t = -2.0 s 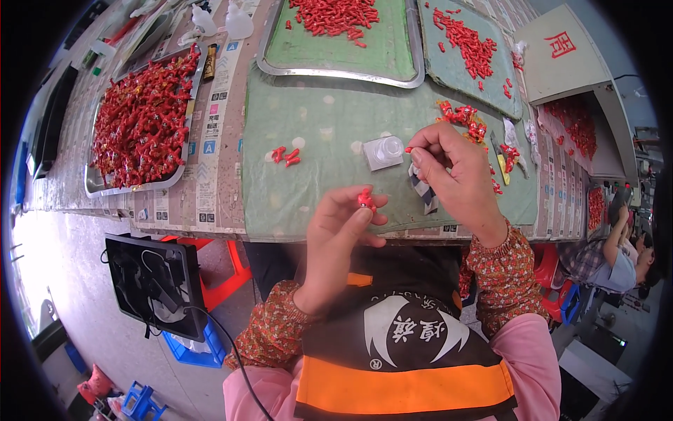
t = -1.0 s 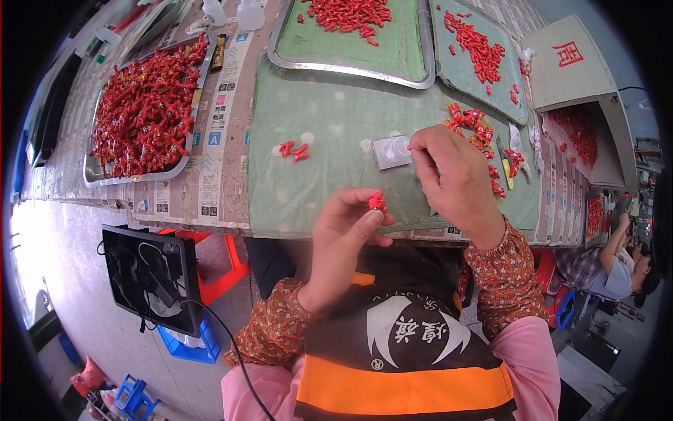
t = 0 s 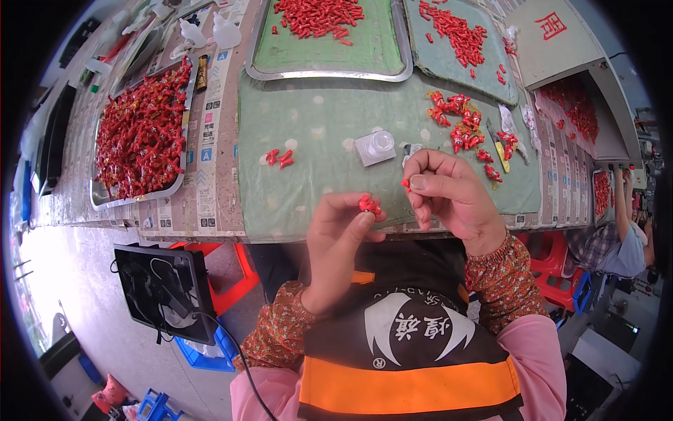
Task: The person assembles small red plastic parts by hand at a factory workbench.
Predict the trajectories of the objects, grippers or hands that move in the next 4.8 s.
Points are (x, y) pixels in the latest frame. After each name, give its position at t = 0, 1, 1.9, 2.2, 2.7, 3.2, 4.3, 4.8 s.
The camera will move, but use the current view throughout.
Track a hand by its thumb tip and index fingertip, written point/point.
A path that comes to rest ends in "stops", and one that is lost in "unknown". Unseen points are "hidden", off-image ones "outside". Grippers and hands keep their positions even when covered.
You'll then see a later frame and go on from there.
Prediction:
red plastic toy figure with gold trim: (369, 205) (365, 224) (371, 238) (371, 238) (373, 238) (374, 241) hidden hidden
small red plastic limb piece: (406, 183) (374, 221) hidden hidden hidden hidden hidden hidden
left hand: (369, 214)/(364, 198) (368, 231)/(354, 217) (359, 233)/(366, 230) (359, 234)/(365, 231) (361, 234)/(368, 231) (360, 240)/(366, 237) unknown
right hand: (417, 178)/(412, 179) (385, 226)/(388, 221) (381, 234)/(390, 233) stops

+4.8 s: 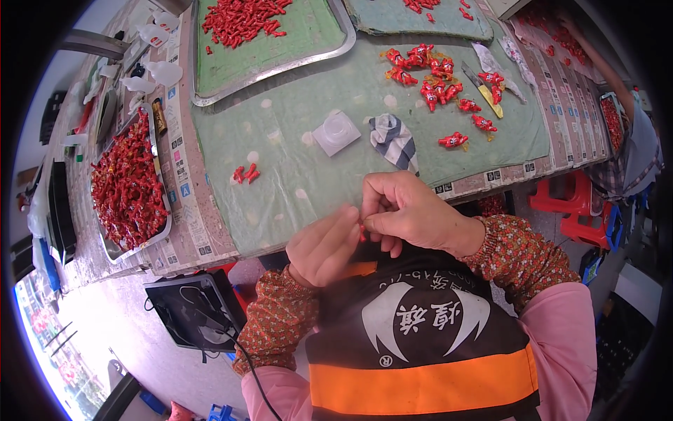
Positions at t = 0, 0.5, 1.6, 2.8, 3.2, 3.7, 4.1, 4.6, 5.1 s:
red plastic toy figure with gold trim: hidden (362, 231) (348, 210) (299, 193) (288, 193) (303, 225) (299, 235) (291, 235) (333, 225)
small red plastic limb piece: (253, 176) (253, 176) (253, 176) (253, 176) (253, 176) (253, 176) (260, 178) (270, 182) (349, 195)
right hand: (366, 224)/(373, 221) (366, 225)/(373, 222) (372, 208)/(364, 195) (343, 116)/(344, 113) (296, 24)/(298, 22) (260, 153)/(255, 147) (267, 177)/(264, 170) (286, 184)/(277, 172) (358, 191)/(359, 187)

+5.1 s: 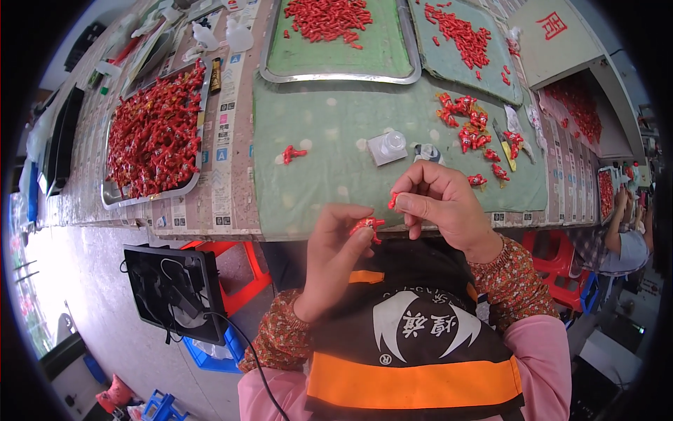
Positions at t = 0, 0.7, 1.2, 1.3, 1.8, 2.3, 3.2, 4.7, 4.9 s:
red plastic toy figure with gold trim: (366, 226) (385, 223) (381, 226) (379, 227) (375, 214) (374, 209) (373, 211) (378, 222) (377, 224)
small red plastic limb piece: (393, 201) (397, 208) (392, 217) (392, 218) (418, 152) (402, 145) (414, 168) (393, 219) (393, 220)
left hand: (367, 231)/(363, 213) (390, 227)/(385, 215) (389, 228)/(384, 222) (388, 228)/(384, 221) (377, 220)/(375, 203) (371, 216)/(366, 200) (370, 213)/(371, 199) (373, 217)/(379, 211) (373, 218)/(379, 212)
right hand: (401, 200)/(400, 198) (404, 202)/(408, 205) (399, 212)/(403, 212) (400, 216)/(402, 213) (424, 164)/(426, 155) (416, 153)/(411, 140) (425, 164)/(424, 169) (404, 219)/(406, 212) (401, 220)/(404, 214)

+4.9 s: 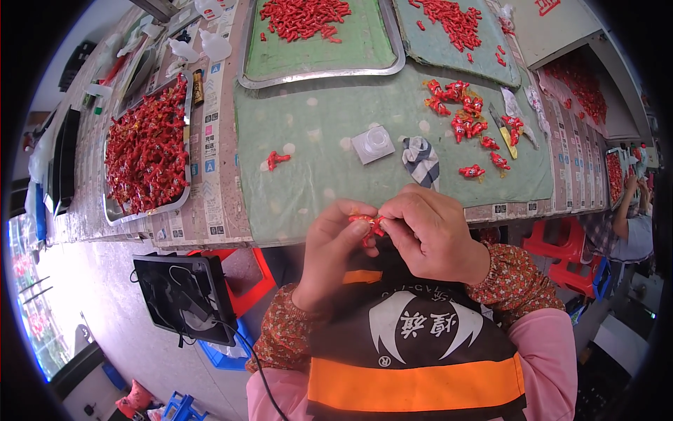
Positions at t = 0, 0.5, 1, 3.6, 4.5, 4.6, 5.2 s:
red plastic toy figure with gold trim: (366, 225) (367, 220) (366, 224) (365, 227) (368, 231) (367, 234) (362, 238)
left hand: (361, 219)/(369, 212) (361, 216)/(368, 212) (360, 214)/(367, 221) (360, 218)/(364, 226) (360, 242)/(360, 233) (357, 243)/(361, 238) (357, 251)/(363, 250)
right hand: (391, 220)/(392, 214) (391, 214)/(393, 207) (390, 216)/(393, 212) (389, 221)/(391, 217) (391, 239)/(387, 225) (389, 242)/(388, 229) (387, 245)/(391, 236)

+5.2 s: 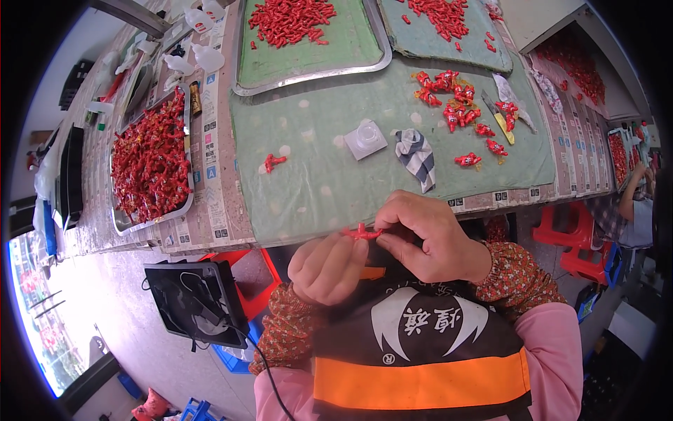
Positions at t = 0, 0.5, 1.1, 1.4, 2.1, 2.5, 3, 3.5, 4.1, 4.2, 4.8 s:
red plastic toy figure with gold trim: (360, 233) (362, 229) (360, 224) (366, 221) (366, 228) (369, 228) (368, 219) (141, 172) hidden hidden hidden
second red plastic toy figure: hidden hidden hidden hidden hidden hidden hidden hidden (456, 116) (456, 116) (441, 119)
left hand: (356, 246)/(361, 244) (357, 244)/(364, 240) (356, 236)/(361, 234) (345, 222)/(327, 199) (359, 231)/(367, 231) (363, 231)/(369, 232) (358, 222)/(368, 222) (138, 182)/(142, 164) (138, 194)/(128, 186) (138, 195)/(128, 186) (199, 191)/(206, 168)
right hand: (385, 238)/(387, 228) (386, 234)/(390, 225) (382, 232)/(379, 217) (388, 226)/(388, 213) (388, 232)/(391, 222) (389, 230)/(392, 224) (394, 224)/(390, 212) (420, 201)/(416, 192) (474, 125)/(479, 120) (472, 124)/(477, 119) (446, 129)/(450, 115)

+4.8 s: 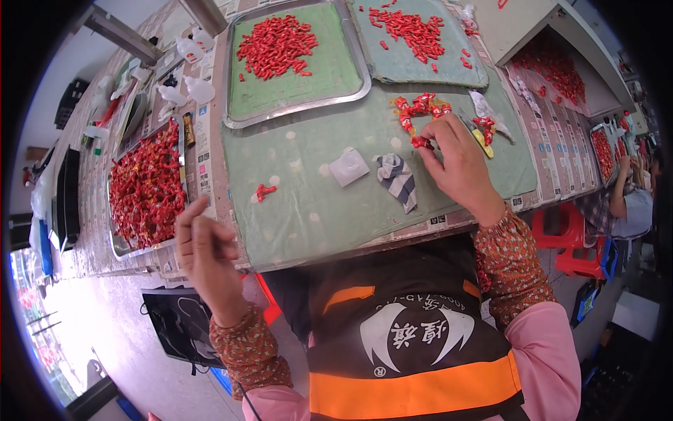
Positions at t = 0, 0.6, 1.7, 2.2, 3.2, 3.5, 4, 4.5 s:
second red plastic toy figure: (422, 142) hidden (334, 225) (341, 223) (342, 217) stops
small red plastic limb piece: hidden hidden hidden (418, 122) (361, 160) (361, 161) (354, 152) (369, 159)
left hand: (198, 219)/(203, 198) (370, 257)/(368, 239) (334, 233)/(336, 218) (338, 230)/(343, 218) (341, 224)/(348, 212) (343, 225)/(347, 211) unknown
right hand: (427, 151)/(430, 137) (385, 256)/(362, 242) (439, 69)/(441, 67) (424, 128)/(421, 121) (375, 158)/(368, 150) (379, 161)/(365, 153) (371, 152)/(361, 144) (379, 157)/(378, 153)

